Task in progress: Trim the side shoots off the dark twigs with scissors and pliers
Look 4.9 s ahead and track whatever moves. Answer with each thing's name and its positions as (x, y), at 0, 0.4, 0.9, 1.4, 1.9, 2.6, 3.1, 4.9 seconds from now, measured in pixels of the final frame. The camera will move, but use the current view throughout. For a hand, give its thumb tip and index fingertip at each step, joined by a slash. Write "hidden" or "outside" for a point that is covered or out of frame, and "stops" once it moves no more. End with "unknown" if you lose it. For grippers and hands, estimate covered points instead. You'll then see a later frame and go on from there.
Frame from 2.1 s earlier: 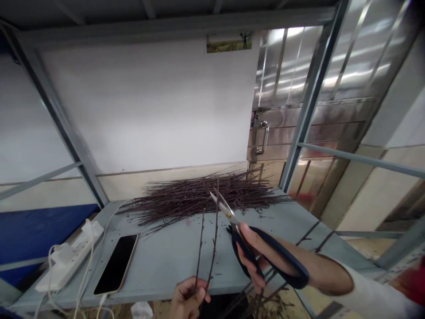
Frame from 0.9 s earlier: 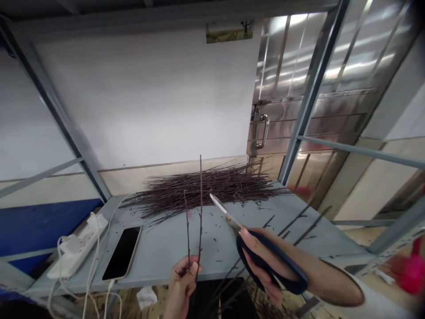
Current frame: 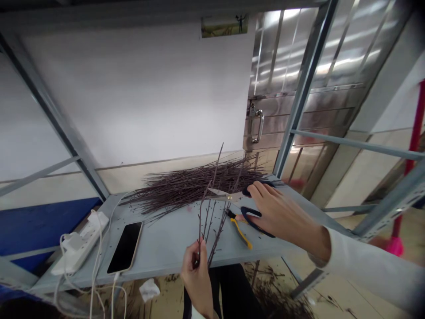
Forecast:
navy-handled scissors: (239, 202) (237, 202) (248, 190) (238, 232) (227, 249) (217, 250) (245, 241) (252, 226)
small bunch of dark twigs: (205, 237) (205, 239) (203, 237) (201, 233) (204, 231) (200, 231) (198, 230) hidden
left hand: (205, 244)/(203, 245) (202, 249)/(202, 251) (202, 242)/(201, 243) (200, 233)/(200, 233) (204, 231)/(202, 231) (201, 236)/(200, 234) (195, 234)/(193, 234) unknown
right hand: (240, 209)/(249, 200) (244, 206)/(247, 199) (244, 198)/(262, 203) (239, 232)/(242, 257) (229, 242)/(223, 279) (208, 253)/(218, 273) (238, 256)/(243, 256) (244, 222)/(246, 237)

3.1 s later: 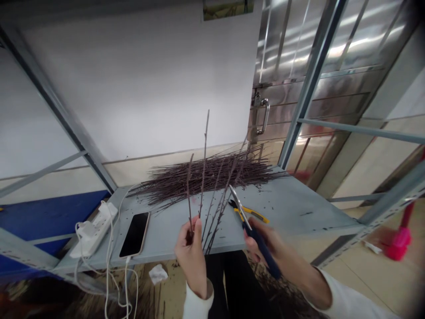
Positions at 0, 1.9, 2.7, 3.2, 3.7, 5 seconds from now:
navy-handled scissors: (248, 227) (255, 214) (216, 214) (214, 213) (222, 207) (225, 204)
small bunch of dark twigs: (203, 217) hidden (196, 206) (201, 209) (203, 216) (204, 216)
right hand: (241, 240)/(246, 240) (247, 210)/(249, 224) (200, 221)/(206, 221) (197, 220)/(204, 220) (204, 210)/(211, 212) (208, 208)/(213, 208)

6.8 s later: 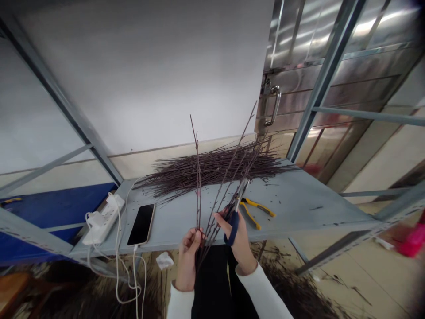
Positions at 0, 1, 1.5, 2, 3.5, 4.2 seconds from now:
navy-handled scissors: (236, 212) (230, 213) (236, 210) (236, 212) hidden (248, 191)
small bunch of dark twigs: (209, 214) (206, 212) (204, 211) (214, 209) (206, 207) (198, 211)
left hand: (201, 232)/(200, 231) (201, 237)/(201, 235) (201, 237)/(198, 236) (210, 236)/(208, 232) (203, 237)/(202, 233) (195, 234)/(193, 229)
right hand: (216, 214)/(224, 216) (213, 215)/(222, 216) (226, 216)/(232, 216) (238, 218)/(243, 210) unknown

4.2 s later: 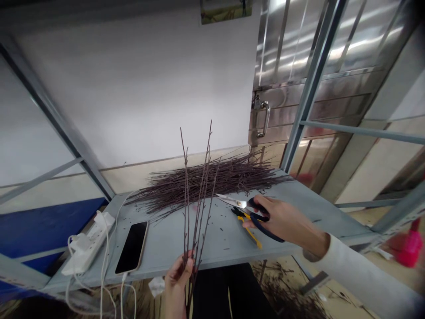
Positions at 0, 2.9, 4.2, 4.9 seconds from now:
navy-handled scissors: (247, 207) hidden (238, 233) (241, 235)
small bunch of dark twigs: (195, 230) (202, 230) (210, 235) (212, 230)
left hand: (192, 259)/(190, 252) (201, 254)/(201, 246) (210, 251)/(207, 244) (214, 248)/(209, 241)

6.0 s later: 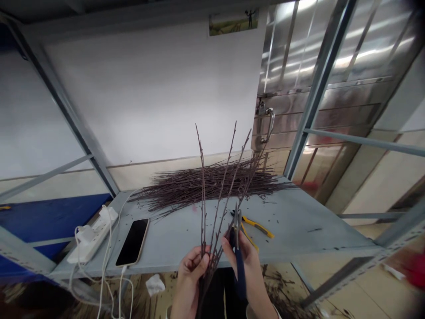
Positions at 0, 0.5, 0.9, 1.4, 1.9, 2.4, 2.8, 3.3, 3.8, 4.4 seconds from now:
navy-handled scissors: (237, 246) (240, 250) (244, 253) (247, 254) (247, 253) (246, 253) (248, 253) (248, 251) (245, 250) (243, 253)
left hand: (210, 256)/(208, 248) (211, 258)/(210, 251) (211, 261)/(210, 255) (213, 262)/(212, 256) (214, 261)/(211, 255) (212, 261)/(210, 256) (212, 261)/(209, 254) (214, 260)/(212, 253) (212, 259)/(210, 252) (208, 262)/(205, 254)

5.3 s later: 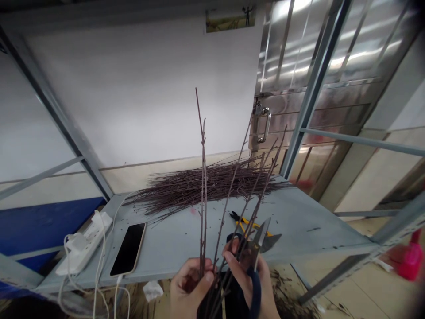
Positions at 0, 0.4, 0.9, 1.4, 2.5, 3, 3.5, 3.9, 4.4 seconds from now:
navy-handled scissors: (253, 263) (242, 255) (225, 247) (232, 246) (252, 252) (259, 267) (246, 274) (236, 282) (244, 259)
small bunch of dark twigs: (218, 239) (208, 235) (203, 247) (205, 254) (217, 250) (215, 250) (216, 252) (216, 246) (218, 247)
left hand: (214, 272)/(209, 266) (207, 263)/(202, 262) (203, 259)/(196, 254) (206, 259)/(197, 255) (225, 267)/(212, 252) (220, 253)/(212, 250) (228, 268)/(213, 254) (227, 265)/(212, 256) (226, 264)/(212, 253)
right hand: (225, 253)/(230, 255) (218, 247)/(224, 248) (210, 240)/(217, 240) (224, 247)/(232, 247) (261, 255)/(258, 250) (245, 262)/(256, 262) (231, 273)/(241, 275) (229, 282)/(243, 286) (242, 264)/(250, 267)

